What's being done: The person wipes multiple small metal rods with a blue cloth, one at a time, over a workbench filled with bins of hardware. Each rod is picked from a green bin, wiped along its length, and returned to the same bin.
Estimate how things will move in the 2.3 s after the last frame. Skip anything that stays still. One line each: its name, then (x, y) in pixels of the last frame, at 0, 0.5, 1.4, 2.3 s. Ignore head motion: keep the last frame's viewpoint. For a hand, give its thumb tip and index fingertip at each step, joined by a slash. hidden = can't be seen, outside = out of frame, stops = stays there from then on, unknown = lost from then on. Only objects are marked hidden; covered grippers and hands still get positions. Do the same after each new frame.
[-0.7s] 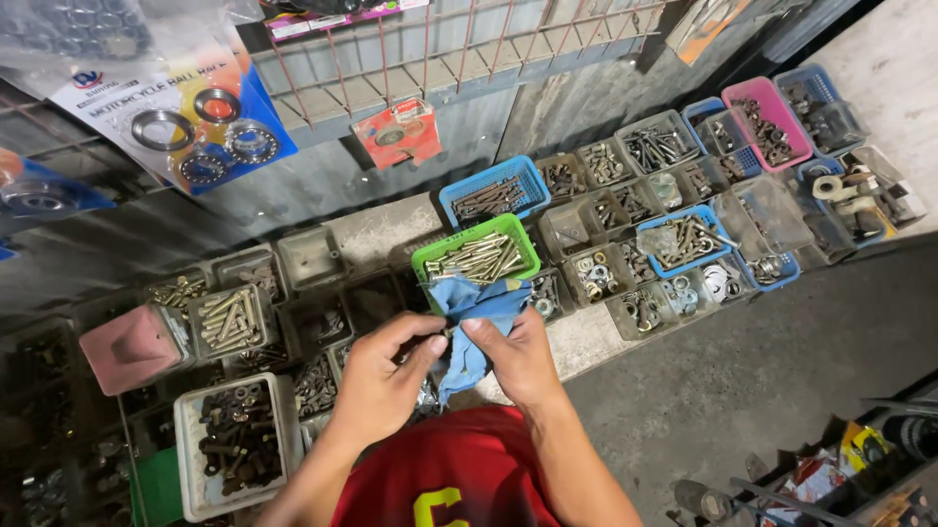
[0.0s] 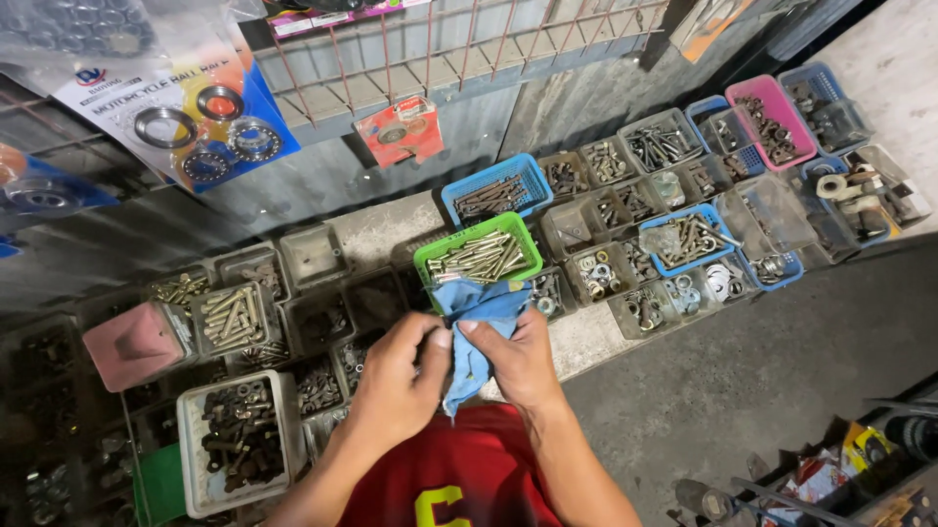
right hand: (469, 329)/(466, 323) (473, 325)/(471, 320) (471, 323)/(469, 323) (472, 358)/(473, 332)

